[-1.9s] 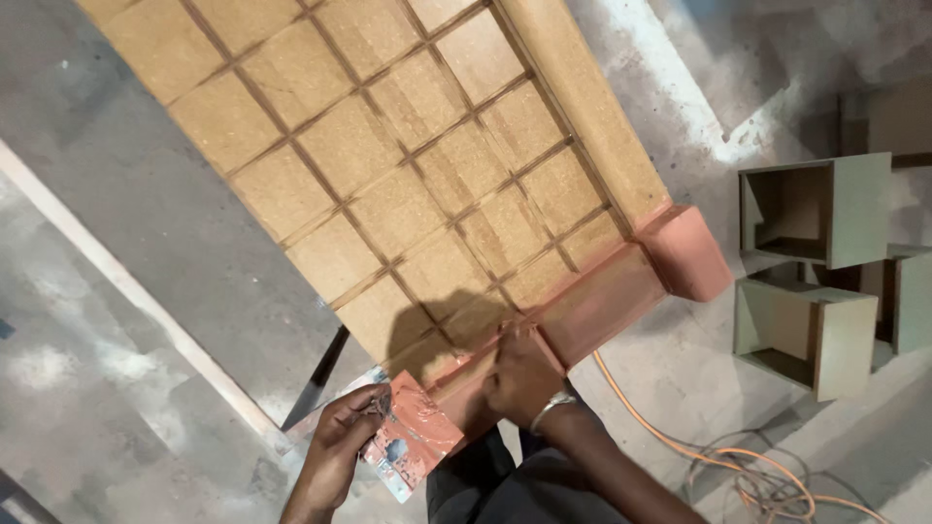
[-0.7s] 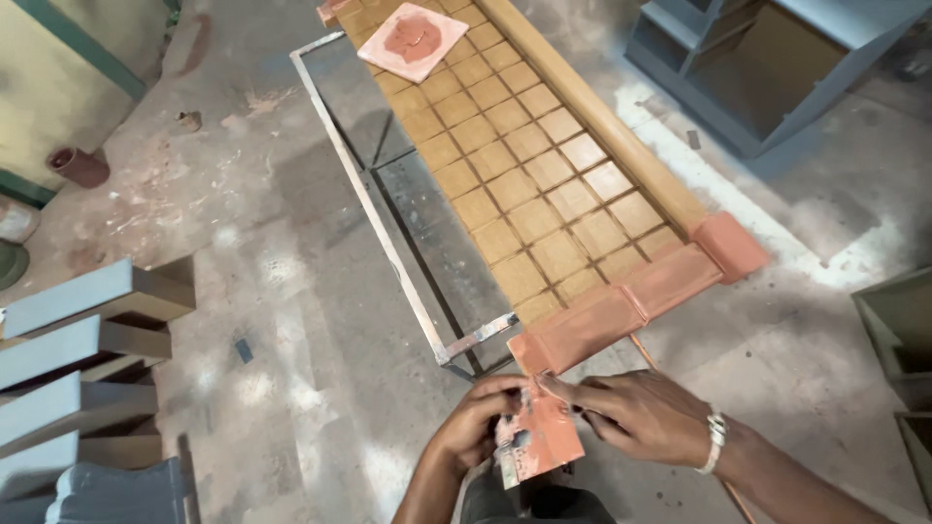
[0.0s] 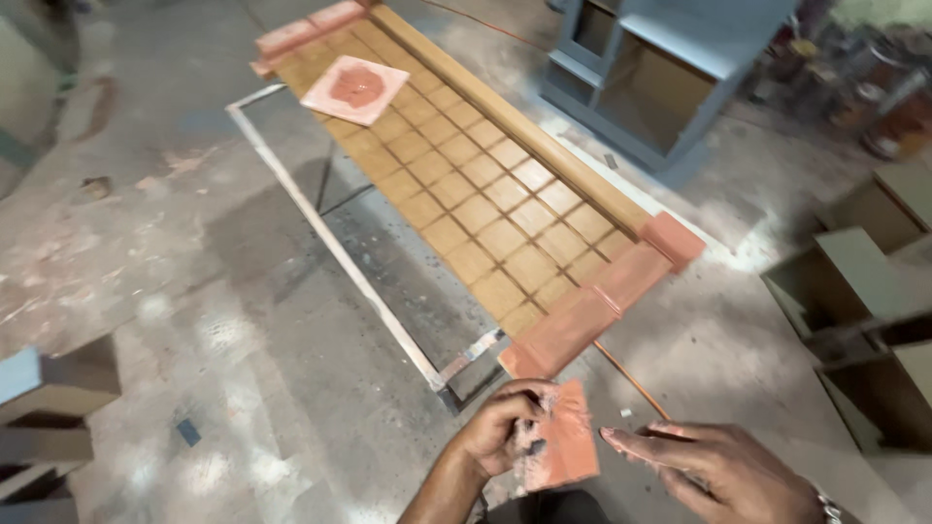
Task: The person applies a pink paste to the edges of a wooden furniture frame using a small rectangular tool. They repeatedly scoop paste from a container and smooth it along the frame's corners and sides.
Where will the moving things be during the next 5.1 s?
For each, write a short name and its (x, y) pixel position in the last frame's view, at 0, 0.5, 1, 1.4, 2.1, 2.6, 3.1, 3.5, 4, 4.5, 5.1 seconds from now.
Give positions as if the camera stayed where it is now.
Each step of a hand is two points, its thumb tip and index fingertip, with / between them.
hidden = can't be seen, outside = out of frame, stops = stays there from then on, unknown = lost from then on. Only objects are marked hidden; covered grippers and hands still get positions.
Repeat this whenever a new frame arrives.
small rectangular metal putty scraper: (558, 437) (520, 401) (533, 368) (544, 346) (570, 324) (582, 329) (578, 324) (565, 322) (524, 343) (521, 344) (500, 332)
left hand: (532, 416)/(558, 392) (495, 380)/(509, 362) (515, 360)/(523, 346) (526, 338)/(533, 326) (555, 312)/(567, 303) (563, 318)/(574, 308) (559, 316)/(566, 306) (548, 314)/(556, 301) (508, 334)/(516, 324) (510, 330)/(524, 326) (488, 317)/(502, 314)
right hand: (648, 473)/(606, 420) (600, 346)/(577, 307) (552, 293)/(539, 270) (563, 302)/(552, 282) (608, 304)/(585, 279) (616, 325)/(591, 300) (594, 258)/(569, 249) (599, 301)/(571, 283) (528, 283)/(528, 250) (543, 333)/(539, 300) (522, 300)/(535, 273)

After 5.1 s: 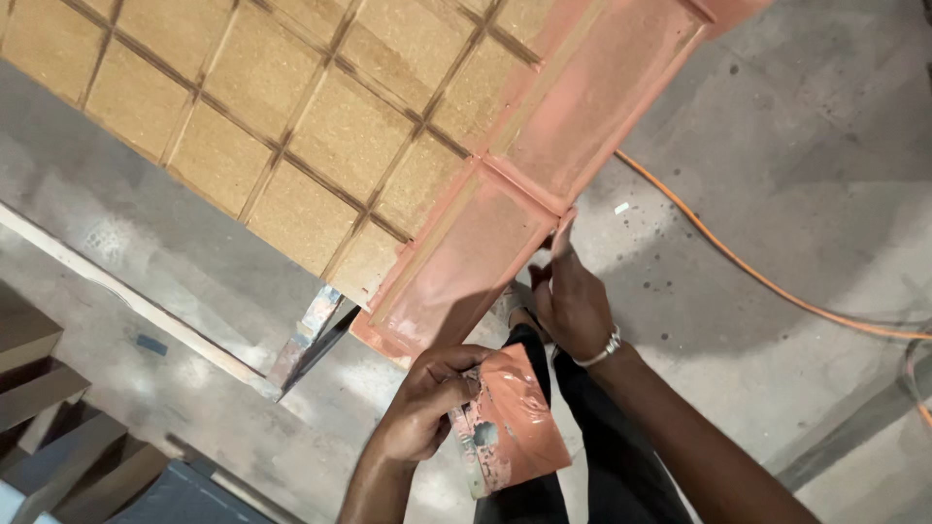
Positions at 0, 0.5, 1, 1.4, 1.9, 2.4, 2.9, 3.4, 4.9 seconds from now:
small rectangular metal putty scraper: (508, 421) (527, 406) (535, 396) (544, 391) (569, 351) (553, 328) (529, 328) (534, 325) (407, 396)
left hand: (473, 390)/(503, 361) (488, 372)/(515, 344) (501, 365)/(526, 336) (508, 368)/(546, 337) (536, 318)/(560, 298) (514, 306)/(532, 278) (493, 307)/(504, 280) (495, 307)/(506, 277) (379, 373)/(395, 352)
right hand: (541, 281)/(558, 219) (668, 382)/(593, 363) (591, 319)/(552, 281) (594, 339)/(540, 314) (673, 346)/(585, 328) (633, 222)/(622, 139) (644, 227)/(618, 156) (664, 210)/(637, 153) (523, 416)/(510, 333)

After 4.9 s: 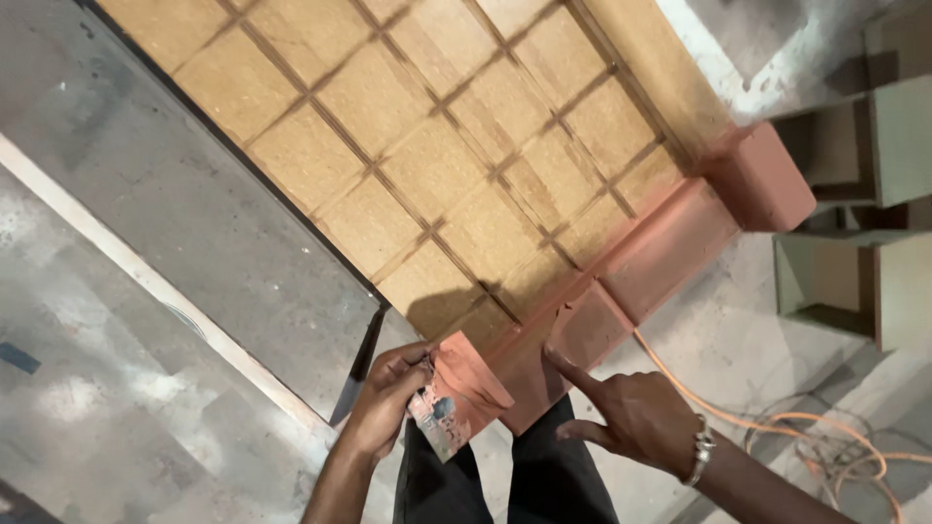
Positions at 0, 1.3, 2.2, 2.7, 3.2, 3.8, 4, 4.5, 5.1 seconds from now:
small rectangular metal putty scraper: (456, 396) (451, 513) outside outside outside outside outside outside (773, 490)
left hand: (428, 372)/(440, 352) (421, 478)/(442, 453) outside (586, 509)/(595, 461) outside/(683, 501) outside outside/(790, 510) (746, 514)/(757, 472) (740, 461)/(741, 423)
right hand: (575, 415)/(561, 338) (550, 517)/(461, 493) (553, 409)/(511, 371) outside/(650, 483) (716, 340)/(667, 292) (866, 514)/(790, 446) outside (795, 262)/(771, 202) (892, 366)/(835, 299)

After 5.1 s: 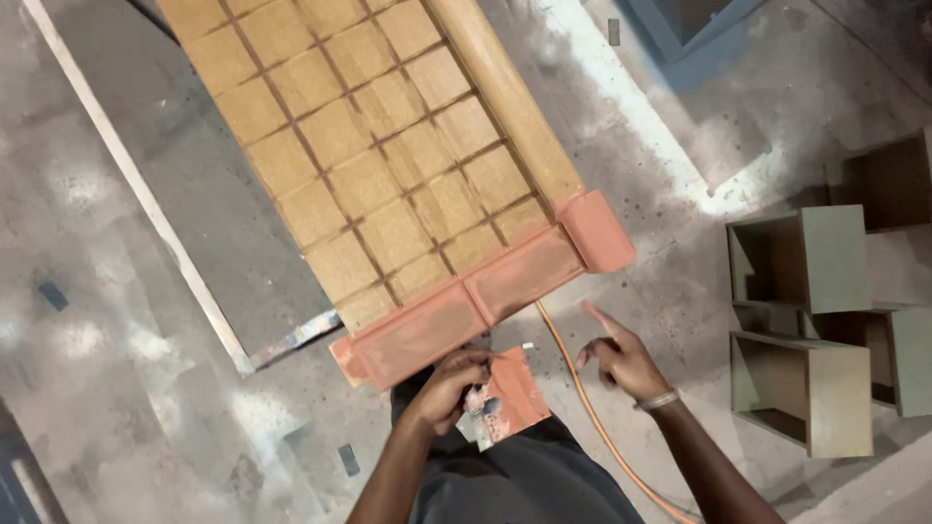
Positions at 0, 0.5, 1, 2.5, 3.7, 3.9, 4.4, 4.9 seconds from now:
small rectangular metal putty scraper: (502, 399) (533, 416) (635, 496) outside outside outside outside outside
left hand: (486, 375)/(502, 359) (511, 383)/(536, 368) outside/(632, 484) outside outside outside outside outside
right hand: (598, 345)/(586, 301) (624, 408)/(592, 356) (665, 455)/(629, 442) outside outside outside outside outside

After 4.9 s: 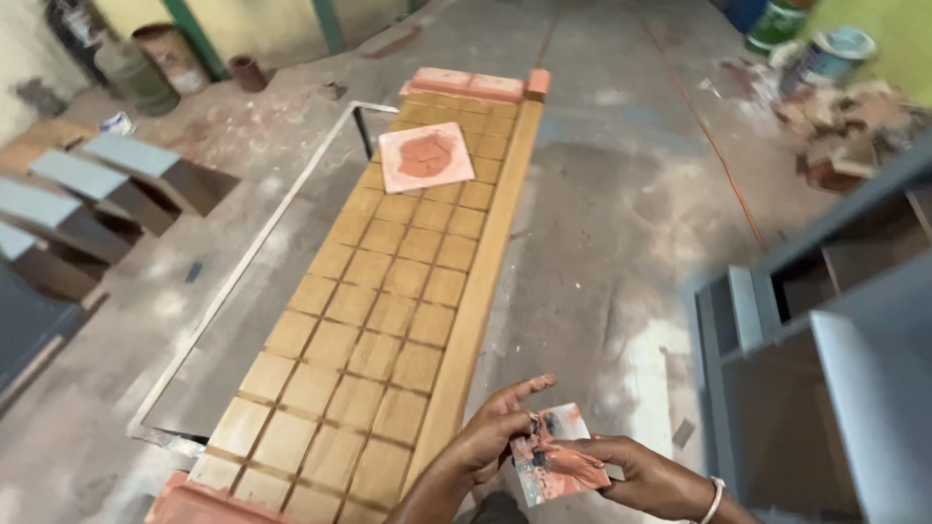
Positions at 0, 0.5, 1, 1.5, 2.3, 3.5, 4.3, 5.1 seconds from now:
small rectangular metal putty scraper: (556, 454) (486, 234) (473, 215) (468, 216) (396, 378) (388, 472) (401, 478) (407, 306)
left hand: (533, 422)/(549, 386) (467, 234)/(465, 226) (464, 222)/(454, 221) (450, 222)/(446, 214) (378, 394)/(366, 387) (373, 488)/(367, 485) (393, 490)/(378, 499) (395, 326)/(368, 310)
right hand: (596, 493)/(552, 451) (523, 182)/(509, 164) (472, 172)/(472, 141) (467, 195)/(433, 195) (398, 341)/(366, 353) (368, 428)/(349, 439) (409, 435)/(389, 446) (398, 239)/(383, 280)

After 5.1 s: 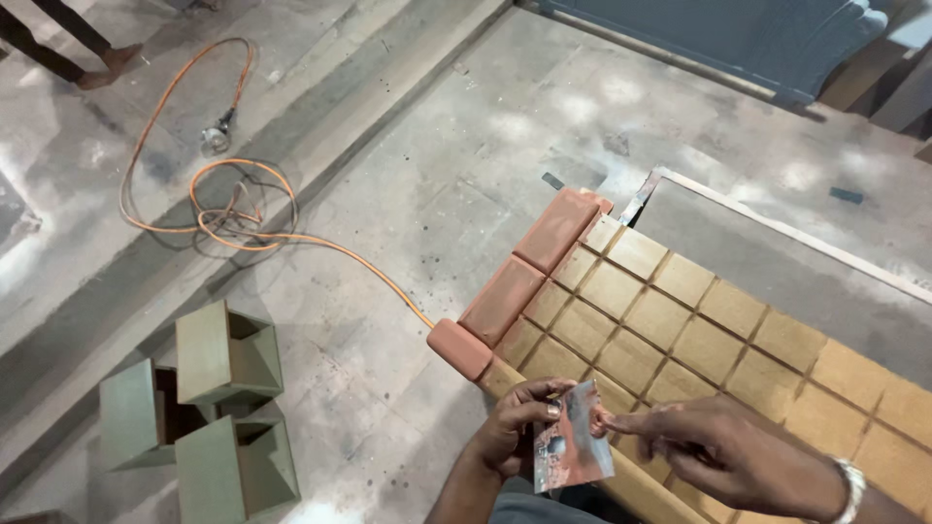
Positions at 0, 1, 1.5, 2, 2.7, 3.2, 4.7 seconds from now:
small rectangular metal putty scraper: (571, 438) (488, 438) (502, 433) (523, 431) (480, 458) (502, 447) (515, 418)
left hand: (550, 417)/(579, 389) (471, 431)/(476, 416) (485, 427)/(488, 412) (505, 416)/(515, 404) (462, 443)/(469, 430) (485, 429)/(490, 416) (500, 407)/(506, 397)
right hand: (668, 457)/(604, 421) (500, 363)/(490, 345) (502, 364)/(490, 351) (559, 407)/(528, 389) (486, 389)/(477, 360) (532, 410)/(506, 393) (549, 405)/(519, 372)

